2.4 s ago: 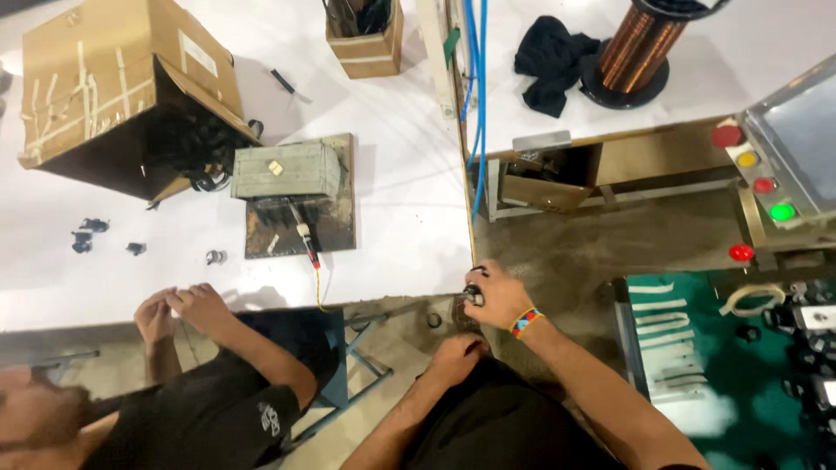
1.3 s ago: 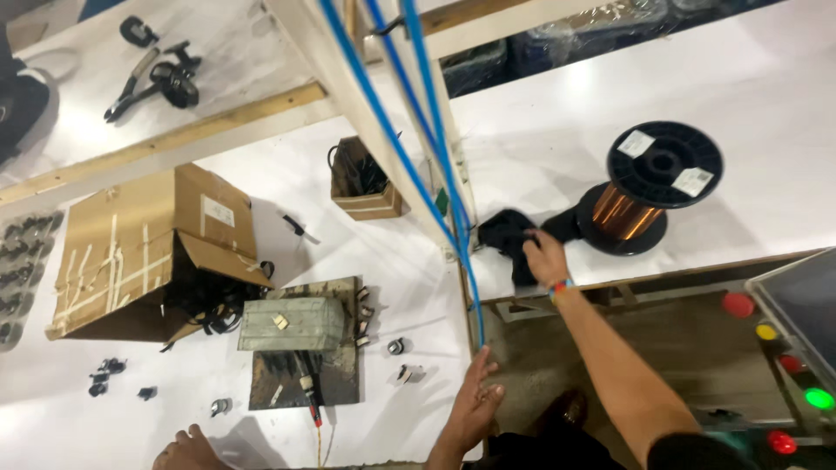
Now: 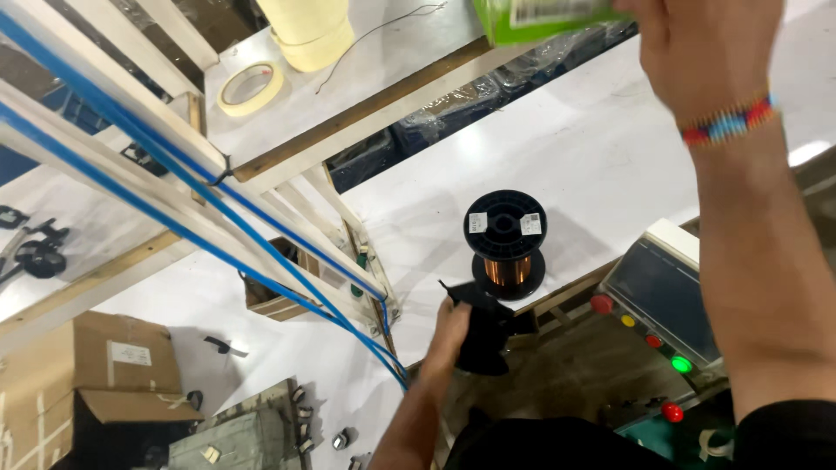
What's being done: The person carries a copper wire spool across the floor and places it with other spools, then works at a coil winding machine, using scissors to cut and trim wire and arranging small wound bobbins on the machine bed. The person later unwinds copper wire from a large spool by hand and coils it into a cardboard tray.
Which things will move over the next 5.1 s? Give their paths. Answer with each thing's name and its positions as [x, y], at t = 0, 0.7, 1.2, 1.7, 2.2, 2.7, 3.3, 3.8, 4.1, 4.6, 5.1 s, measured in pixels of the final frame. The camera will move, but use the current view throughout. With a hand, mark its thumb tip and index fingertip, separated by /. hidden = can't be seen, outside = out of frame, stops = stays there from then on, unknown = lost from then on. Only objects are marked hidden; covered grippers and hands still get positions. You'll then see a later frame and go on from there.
black spool for copper wire: [506, 245] [506, 245] [406, 320] [467, 299] [490, 222] [500, 224] stops
black cloth: [487, 329] [464, 316] [415, 389] [462, 352] [478, 396] [467, 329] [513, 329] [320, 409] [335, 370] stops
shallow cardboard tray: [549, 18] [643, 273] [492, 209] [487, 226] stops
green-handled knife: [349, 287] [349, 287] [349, 287] [349, 287] [349, 287] [349, 287] [349, 287] [349, 287] [349, 287] [361, 296] [454, 219]
tangle of copper wire: hidden [612, 271] [487, 208] [495, 205] stops
left hand: [470, 303]/[476, 298] [435, 285]/[445, 283] [382, 350]/[394, 344] [457, 334]/[458, 333] [462, 374]/[477, 371] [493, 340]/[471, 325] [502, 348]/[485, 328] [308, 406]/[298, 410] [363, 382]/[330, 380] [391, 422]/[382, 428] [468, 351]/[468, 347]
right hand: [676, 41]/[681, 36] [673, 385]/[681, 393] [526, 266]/[523, 264] [521, 297]/[519, 282] [501, 260]/[509, 244] [511, 316]/[479, 321] [509, 347]/[497, 344] [472, 395]/[452, 362] [408, 282]/[403, 270] [351, 295]/[357, 285] [460, 239]/[461, 208]

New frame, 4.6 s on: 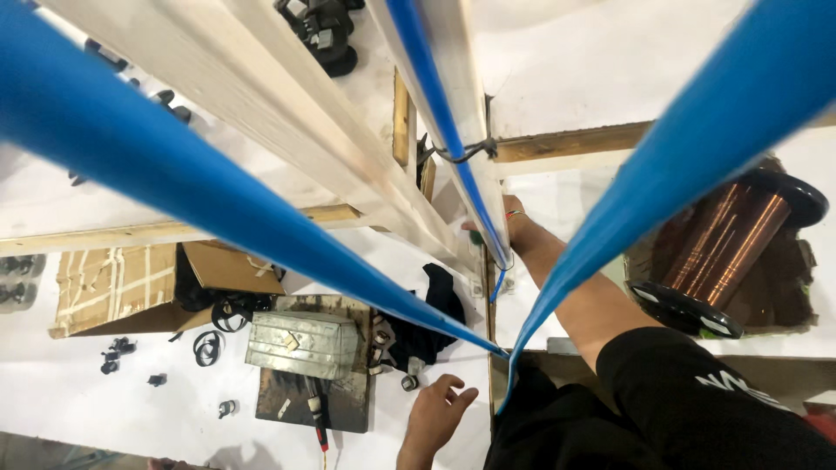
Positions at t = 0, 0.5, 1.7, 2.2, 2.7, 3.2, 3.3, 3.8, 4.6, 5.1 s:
black spool for copper wire: [722, 245] [722, 245] [700, 235] [692, 225] [687, 230] [706, 215] [702, 215] [699, 215] [720, 233] [699, 217]
green-handled knife: [475, 236] [675, 225] [734, 271] [697, 212] [696, 206] [698, 211] [698, 211] [701, 215] [765, 285] [820, 277]
left hand: [471, 390]/[457, 385] [606, 388]/[604, 378] [631, 221]/[641, 189] [638, 216]/[644, 188] [644, 211]/[650, 187] [655, 201]/[657, 182] [652, 201]/[652, 184] [651, 200]/[650, 185] [662, 198]/[657, 181] [655, 258]/[617, 223]
right hand: [464, 229]/[471, 216] [654, 240]/[683, 202] [718, 283]/[725, 255] [697, 226]/[690, 205] [708, 231]/[690, 198] [694, 216]/[689, 192] [693, 219]/[689, 197] [712, 236]/[705, 213] [770, 309]/[772, 285] [792, 280]/[821, 254]

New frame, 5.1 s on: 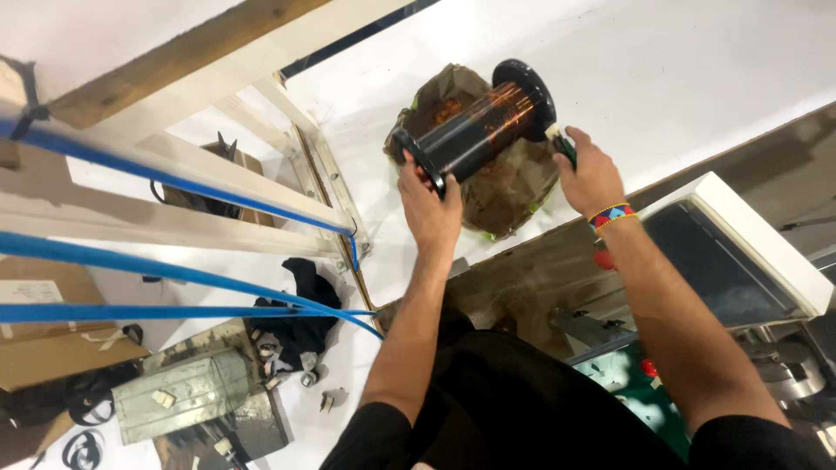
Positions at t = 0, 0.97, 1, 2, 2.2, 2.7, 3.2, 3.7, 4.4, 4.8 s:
black spool for copper wire: [477, 131] [496, 178] [495, 178] [491, 177] [491, 174] [487, 171] [495, 164] [523, 145] [529, 135] [495, 148]
green-handled knife: [563, 146] [575, 123] [572, 123] [533, 167] [534, 197] [512, 223] [537, 210] [589, 192] [602, 186] [550, 187]
tangle of copper wire: [448, 112] [448, 112] [448, 112] [448, 112] [448, 112] [448, 112] [448, 112] [448, 112] [459, 146] [437, 131]
left hand: [455, 177]/[417, 158] [525, 119]/[531, 101] [525, 119]/[531, 100] [513, 117]/[513, 101] [513, 115]/[513, 95] [482, 140]/[479, 145] [462, 146]/[435, 112] [469, 127]/[458, 155] [455, 130]/[438, 120] [466, 171]/[459, 151]
right hand: [556, 157]/[568, 129] [544, 164]/[554, 135] [543, 163]/[552, 134] [506, 195]/[522, 169] [507, 217]/[520, 188] [482, 233]/[489, 212] [505, 226]/[516, 212] [552, 207]/[562, 193] [599, 184]/[604, 179] [545, 193]/[554, 180]

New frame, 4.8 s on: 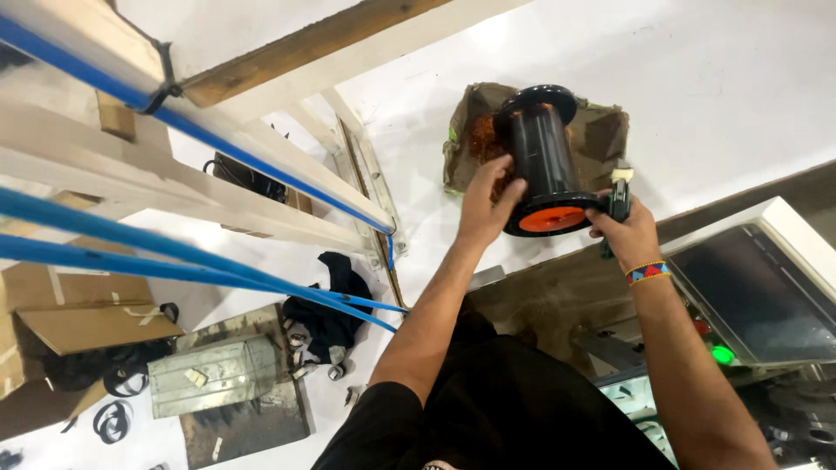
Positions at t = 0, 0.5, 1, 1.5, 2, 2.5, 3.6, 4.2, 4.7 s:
black spool for copper wire: [543, 159] [548, 159] [549, 158] [565, 147] [594, 144] [638, 119] [636, 150] [676, 116] [569, 148]
green-handled knife: [619, 202] [499, 276] [461, 227] stops
tangle of copper wire: [485, 137] [485, 137] [485, 137] [511, 159] [504, 149] [509, 150] [510, 159] stops
left hand: [514, 181]/[507, 160] [539, 219]/[535, 195] [541, 214]/[534, 198] [517, 140]/[487, 103] [549, 144]/[554, 158] [558, 159]/[561, 157] [556, 114]/[562, 140] [559, 131]/[510, 108] [545, 180]/[527, 164]
right hand: [592, 207]/[601, 195] [496, 291]/[500, 263] [569, 228]/[588, 179] [628, 226]/[629, 206] [636, 222]/[656, 201] [679, 206]/[675, 186] [690, 225]/[691, 200] [722, 208]/[715, 183] [613, 229]/[615, 216]

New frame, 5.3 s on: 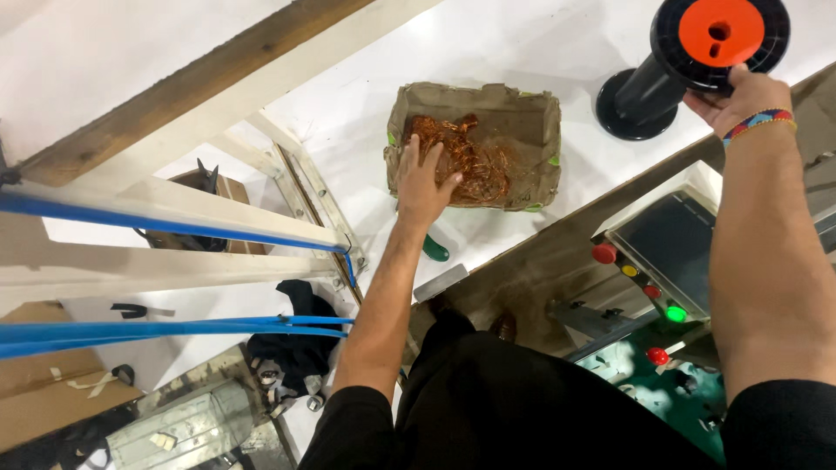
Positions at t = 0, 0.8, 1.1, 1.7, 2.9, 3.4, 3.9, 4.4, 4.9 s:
black spool for copper wire: [682, 68] [660, 83] stops
tangle of copper wire: [462, 157] [463, 160] [451, 151] [456, 150] [446, 162] [461, 126] [445, 150] [376, 95] [455, 134]
left hand: [461, 176]/[438, 143] [468, 158]/[438, 142] [455, 150]/[428, 144] [462, 179]/[434, 130] [457, 200]/[446, 133] [459, 135]/[467, 135] [439, 114]/[439, 113] [337, 83]/[344, 75] [460, 123]/[430, 109]
right hand: [736, 60]/[720, 56] [434, 209]/[462, 210] [452, 192]/[444, 202] [471, 150]/[478, 111] [443, 154]/[436, 145] [462, 136]/[470, 103] [452, 129]/[442, 132] [466, 189]/[459, 200] [471, 119]/[459, 122]

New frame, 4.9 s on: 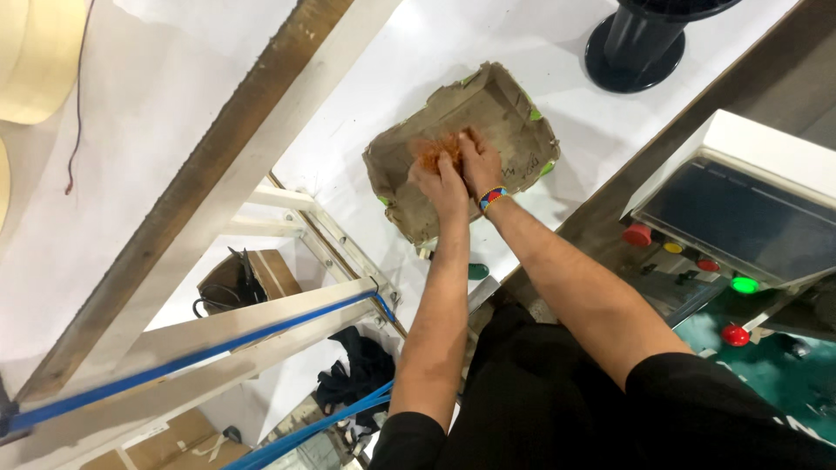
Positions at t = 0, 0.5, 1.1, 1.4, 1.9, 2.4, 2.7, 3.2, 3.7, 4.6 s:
tangle of copper wire: [444, 149] [436, 175] [459, 143] [409, 149] [379, 128] [468, 163] [468, 155] [448, 171] stops
left hand: [445, 137]/[413, 132] [415, 143]/[432, 145] [434, 134]/[421, 125] [415, 137]/[414, 138] [347, 123]/[361, 124] [431, 147]/[460, 136] [444, 142]/[448, 126] [438, 140]/[413, 139] [536, 247]/[528, 210] [684, 266]/[671, 273]
right hand: [457, 127]/[449, 132] [442, 148]/[457, 119] [474, 98]/[470, 123] [430, 137]/[420, 131] [443, 204]/[433, 237] [444, 160]/[451, 156] [463, 120]/[461, 139] [483, 147]/[491, 111] [542, 202]/[489, 214] outside

